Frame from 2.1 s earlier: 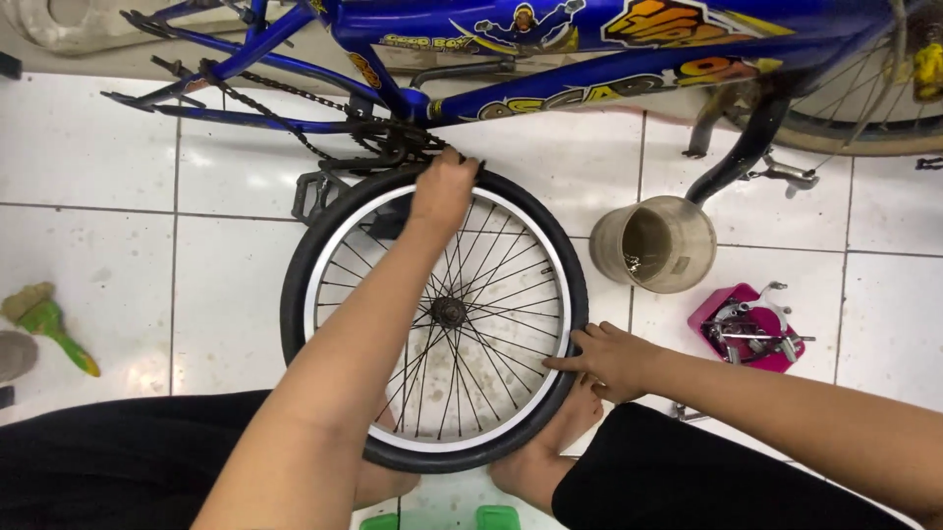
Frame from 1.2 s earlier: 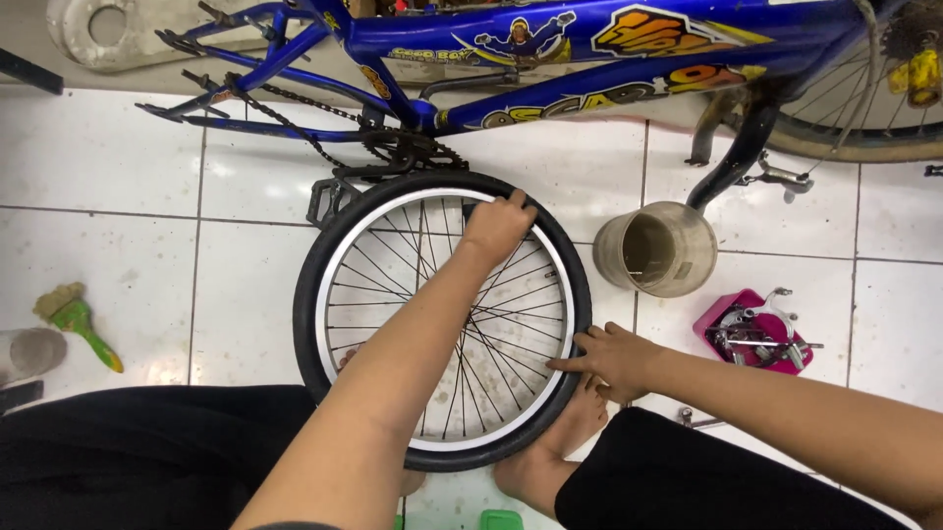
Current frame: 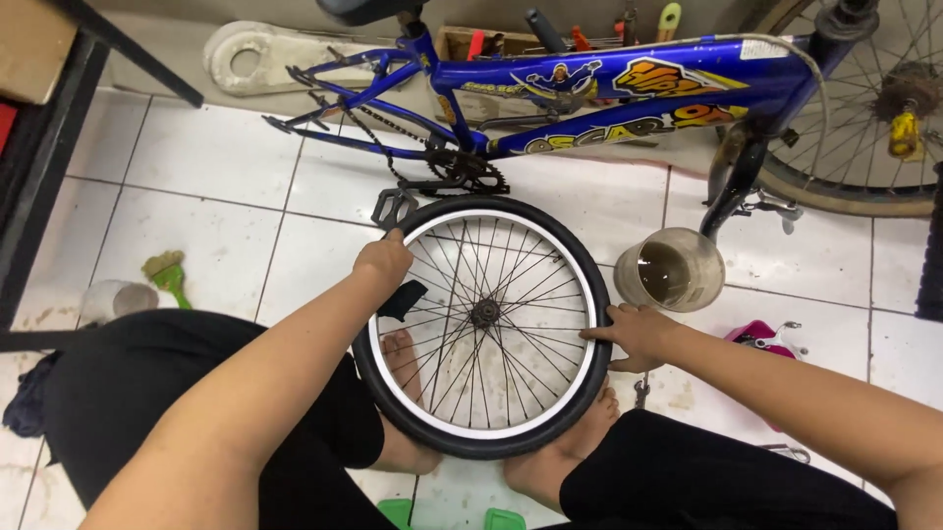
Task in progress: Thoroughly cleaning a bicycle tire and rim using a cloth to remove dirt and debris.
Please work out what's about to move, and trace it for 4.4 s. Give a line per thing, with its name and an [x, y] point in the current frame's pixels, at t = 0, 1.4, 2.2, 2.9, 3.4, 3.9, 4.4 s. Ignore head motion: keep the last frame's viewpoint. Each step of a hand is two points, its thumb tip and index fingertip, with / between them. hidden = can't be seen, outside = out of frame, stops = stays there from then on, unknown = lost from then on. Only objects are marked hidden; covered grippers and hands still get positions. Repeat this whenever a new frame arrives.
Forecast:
small bicycle wheel with black tire and silver rim: [483, 319] [483, 315] [463, 303] [455, 306] [456, 312] [458, 309] [450, 301]
black cleaning cloth: [401, 297] [567, 398] [547, 345] [543, 369] [552, 366] [537, 384] [528, 381]
left hand: [382, 266]/[387, 258] [551, 377]/[552, 371] [489, 425]/[479, 396] [480, 422]/[468, 418] [482, 428]/[464, 423] [487, 424]/[467, 419] [485, 415]/[463, 412]
right hand: [611, 365]/[587, 336] [590, 345]/[586, 335] [589, 361]/[562, 336] [581, 381]/[565, 375] [591, 364]/[578, 363] [569, 407]/[544, 404] [564, 410]/[533, 400]

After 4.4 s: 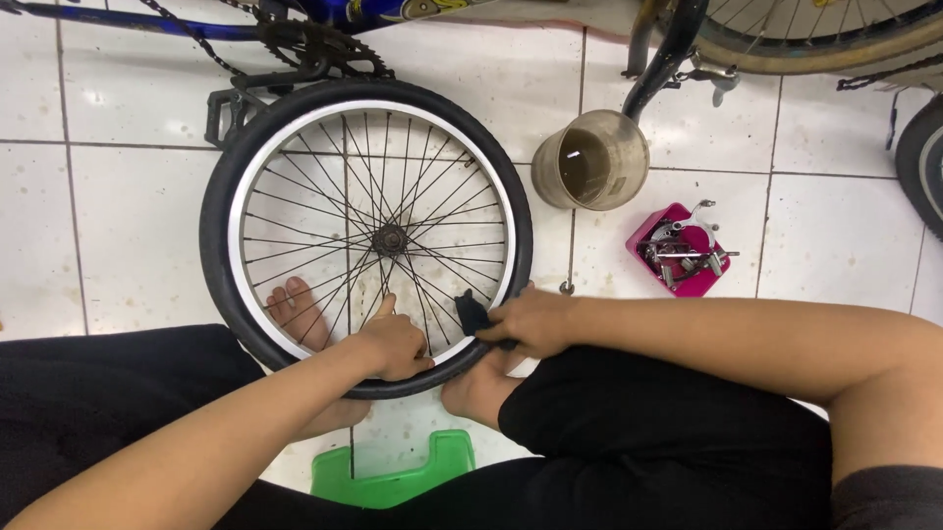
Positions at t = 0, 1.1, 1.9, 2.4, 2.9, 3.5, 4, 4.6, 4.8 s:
small bicycle wheel with black tire and silver rim: [376, 238] [384, 243] [388, 247] [404, 252] [394, 244] [401, 341] [354, 362] [346, 281] [330, 281]
black cleaning cloth: [477, 318] [491, 291] [498, 295] [510, 292] [515, 325] [576, 444] [535, 274] [414, 118] [358, 182]
left hand: [434, 363]/[409, 360] [422, 370]/[399, 367] [416, 373]/[394, 366] [411, 283]/[404, 277] [248, 188]/[225, 210] [351, 242]/[216, 128] [320, 132]/[337, 63] [240, 114]/[240, 74] [233, 111]/[236, 67]
right hand: [518, 345]/[484, 336] [536, 296]/[508, 284] [533, 334]/[507, 322] [544, 324]/[527, 316] [534, 332]/[527, 317] [583, 407]/[589, 405] [631, 100]/[605, 178] [410, 99]/[411, 51] [300, 182]/[297, 142]

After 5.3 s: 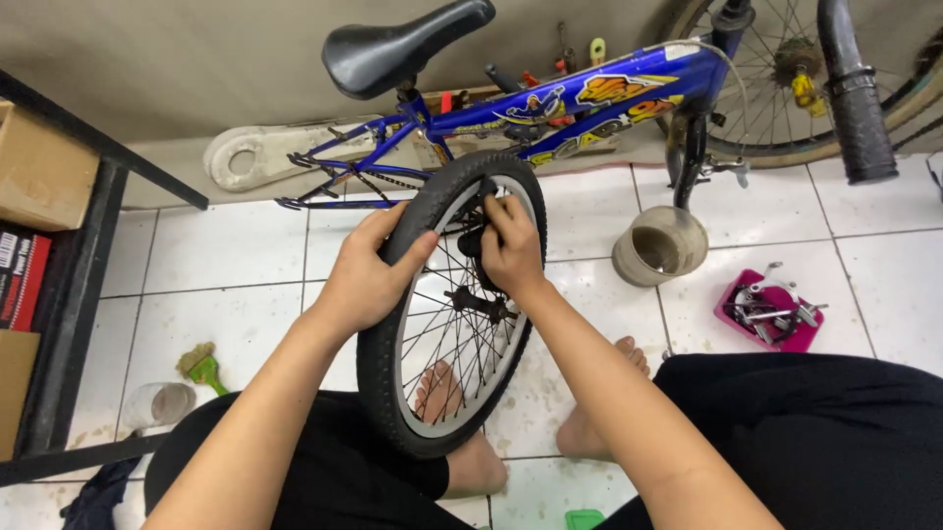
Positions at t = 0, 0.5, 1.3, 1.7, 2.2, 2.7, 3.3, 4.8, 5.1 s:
small bicycle wheel with black tire and silver rim: [457, 302] [468, 303] [462, 270] [445, 261] [433, 267] [434, 266] [440, 275] [435, 263] [443, 261]
black cleaning cloth: [480, 236] [502, 253] [510, 227] [475, 312] [476, 202] [486, 206] [513, 292] [511, 278] [484, 181]
left hand: [439, 234]/[413, 210] [468, 248]/[411, 170] [449, 190]/[455, 162] [409, 190]/[421, 159] [418, 215]/[374, 179] [421, 223]/[396, 180] [427, 231]/[402, 183] [433, 208]/[398, 185] [441, 217]/[395, 190]
right hand: [493, 225]/[478, 204] [497, 213]/[495, 189] [500, 224]/[509, 171] [392, 347]/[366, 314] [476, 224]/[465, 199] [481, 225]/[474, 198] [506, 244]/[529, 209] [441, 253]/[451, 195] [457, 232]/[476, 177]

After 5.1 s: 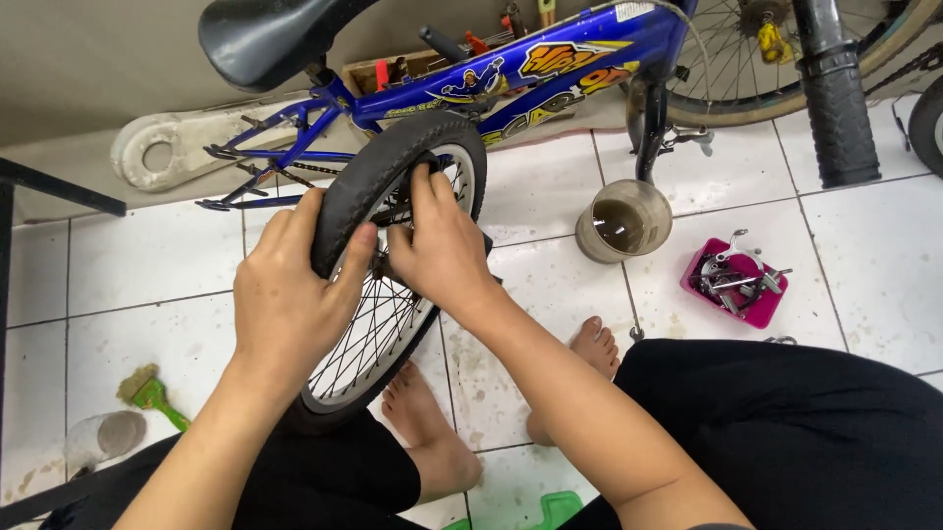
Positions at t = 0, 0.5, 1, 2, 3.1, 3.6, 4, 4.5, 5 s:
small bicycle wheel with black tire and silver rim: [383, 274] [391, 259] [391, 267] [366, 260] [336, 245] [365, 247] [388, 242] [356, 249] [364, 251]
black cleaning cloth: [430, 171] [469, 262] [441, 209] [513, 223] [472, 328] [332, 366] [319, 354] [511, 316] [498, 360]
left hand: [372, 226]/[319, 195] [381, 227]/[327, 189] [384, 225]/[327, 185] [330, 200]/[296, 162] [331, 181]/[290, 143] [379, 169]/[342, 177] [360, 160]/[348, 179] [326, 191]/[283, 178] [353, 216]/[308, 198]
right hand: [404, 232]/[422, 167] [442, 204]/[457, 161] [428, 218]/[444, 174] [477, 230]/[481, 189] [422, 333]/[440, 298] [323, 390]/[315, 383] [324, 303]/[306, 278] [456, 305]/[476, 328] [632, 214]/[625, 209]

